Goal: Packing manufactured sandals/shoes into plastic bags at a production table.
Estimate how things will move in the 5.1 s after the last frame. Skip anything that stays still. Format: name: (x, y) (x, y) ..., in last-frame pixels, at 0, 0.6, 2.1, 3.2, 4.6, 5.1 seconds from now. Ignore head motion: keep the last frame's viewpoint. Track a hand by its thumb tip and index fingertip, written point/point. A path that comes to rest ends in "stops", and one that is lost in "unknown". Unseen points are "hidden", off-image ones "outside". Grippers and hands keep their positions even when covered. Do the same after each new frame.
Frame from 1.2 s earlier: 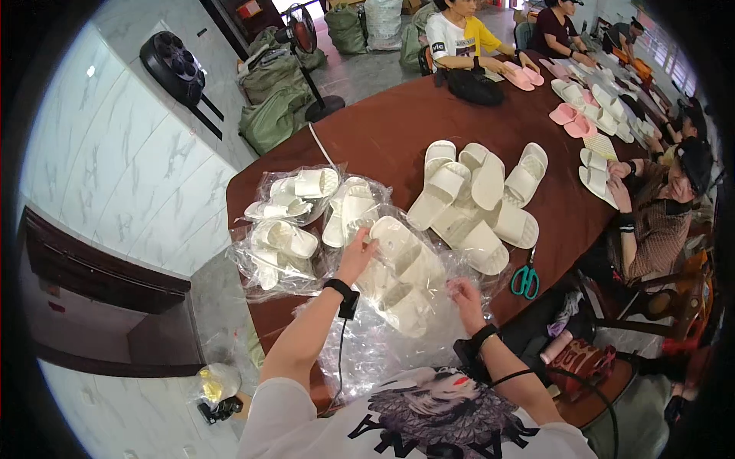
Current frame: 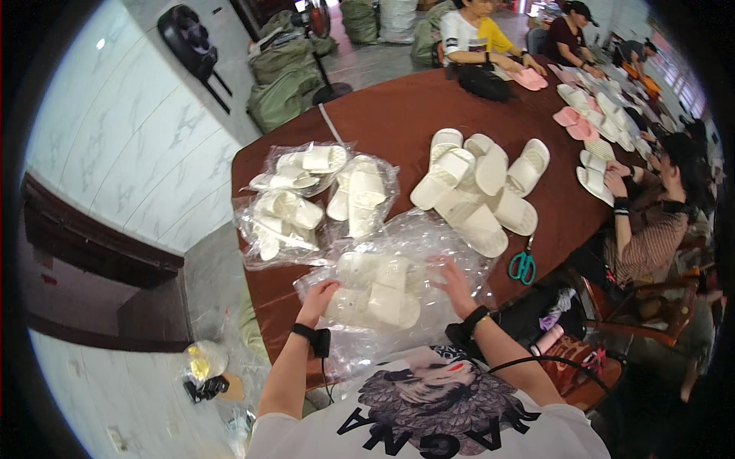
white slide sandal: (374, 271) (380, 266) (391, 147) stops
white slide sandal: (374, 308) (380, 303) (403, 188) stops
white slide sandal: (365, 195) (365, 195) (365, 195) (365, 195) (365, 195) (349, 181)
white slide sandal: (342, 197) (342, 197) (342, 197) (342, 197) (342, 197) (371, 232)
clear plastic bag: (363, 197) (363, 197) (363, 197) (363, 197) (363, 197) (351, 187)
left hand: (338, 287)/(340, 281) (344, 269)/(340, 265) (332, 268)/(335, 263) (367, 286)/(365, 283) (356, 241)/(350, 232) (334, 186)/(329, 188)
right hand: (444, 269)/(436, 260) (450, 276)/(445, 268) (499, 245)/(504, 227) (454, 302)/(457, 300) (464, 297)/(451, 275) (457, 298)/(450, 281)

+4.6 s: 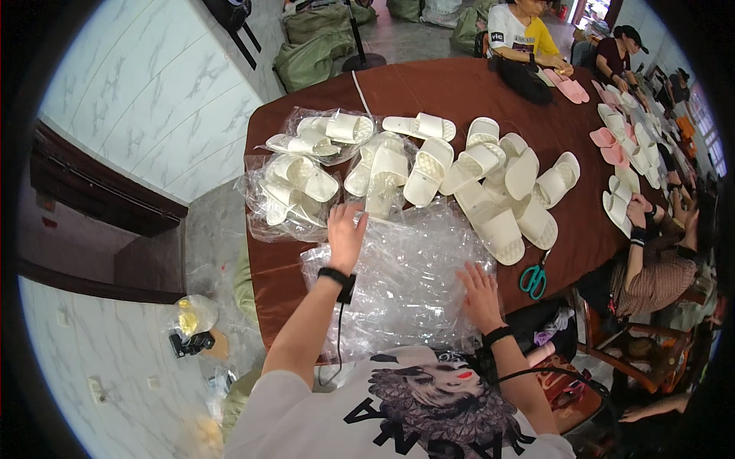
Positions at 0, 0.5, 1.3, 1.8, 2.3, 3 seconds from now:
white slide sandal: (387, 174) (372, 156) (398, 269) (399, 268) (408, 260) (238, 243)
white slide sandal: (361, 172) (385, 214) (424, 282) (429, 279) (430, 271) (254, 271)
clear plastic bag: (380, 176) (373, 163) (408, 273) (406, 276) (417, 270) (416, 276)
left hand: (370, 220)/(364, 210) (355, 158)/(350, 159) (335, 307)/(331, 300) (335, 312)/(342, 302) (370, 305)/(369, 291) (185, 265)/(191, 254)
right hand: (469, 298)/(460, 274) (462, 298)/(458, 279) (487, 247)/(480, 245) (479, 268)/(475, 251) (472, 264)/(473, 249) (487, 300)/(485, 276)

